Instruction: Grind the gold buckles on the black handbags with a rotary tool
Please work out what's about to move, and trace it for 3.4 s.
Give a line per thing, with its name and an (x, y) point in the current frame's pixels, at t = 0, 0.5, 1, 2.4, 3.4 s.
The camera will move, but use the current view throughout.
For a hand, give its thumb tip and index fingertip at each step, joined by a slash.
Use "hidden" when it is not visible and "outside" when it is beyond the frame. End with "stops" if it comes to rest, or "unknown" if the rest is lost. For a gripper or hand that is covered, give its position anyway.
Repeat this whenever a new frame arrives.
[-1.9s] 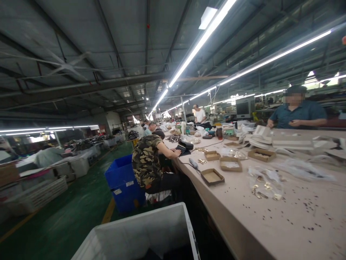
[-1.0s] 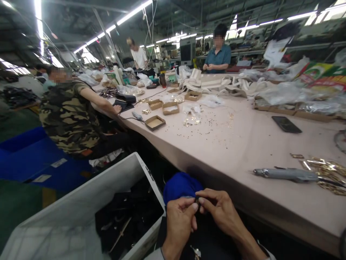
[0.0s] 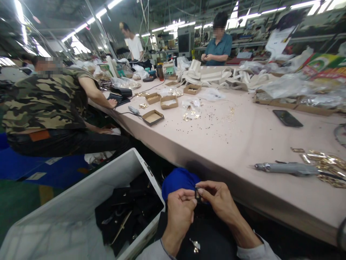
black handbag: (201, 235) (203, 239) (204, 239) (203, 241) (204, 242)
left hand: (198, 199)/(197, 197) (195, 197)/(192, 194) (196, 196)/(193, 193) (194, 197)/(189, 195) (198, 199)/(196, 195)
right hand: (198, 190)/(196, 189) (198, 196)/(192, 186) (198, 192)/(194, 184) (201, 199)/(193, 185) (201, 195)/(196, 193)

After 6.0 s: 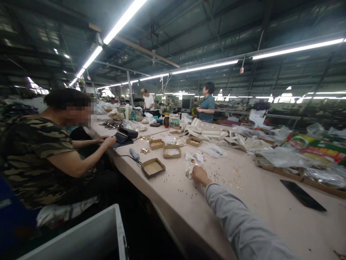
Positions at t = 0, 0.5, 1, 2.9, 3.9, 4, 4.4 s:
right hand: (191, 175)/(194, 172) (190, 172)/(192, 171) (206, 225)/(203, 216) outside outside outside outside

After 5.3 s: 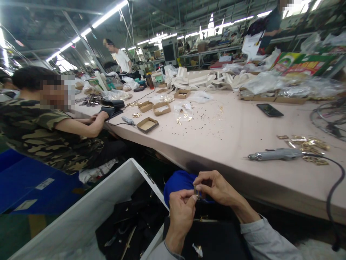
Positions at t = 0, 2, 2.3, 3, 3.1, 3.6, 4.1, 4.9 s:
black handbag: (205, 233) hidden hidden (216, 210) (216, 211) (211, 231) stops
grey corded rotary tool: (275, 155) (271, 154) (268, 152) (280, 152) (278, 152) (238, 169) (238, 172) (235, 173)
right hand: (196, 188)/(195, 189) (274, 145)/(300, 151) (276, 141)/(283, 147) (287, 140)/(292, 142) (282, 140)/(287, 142) (237, 156)/(241, 155) (230, 161)/(238, 156) (226, 161)/(234, 158)

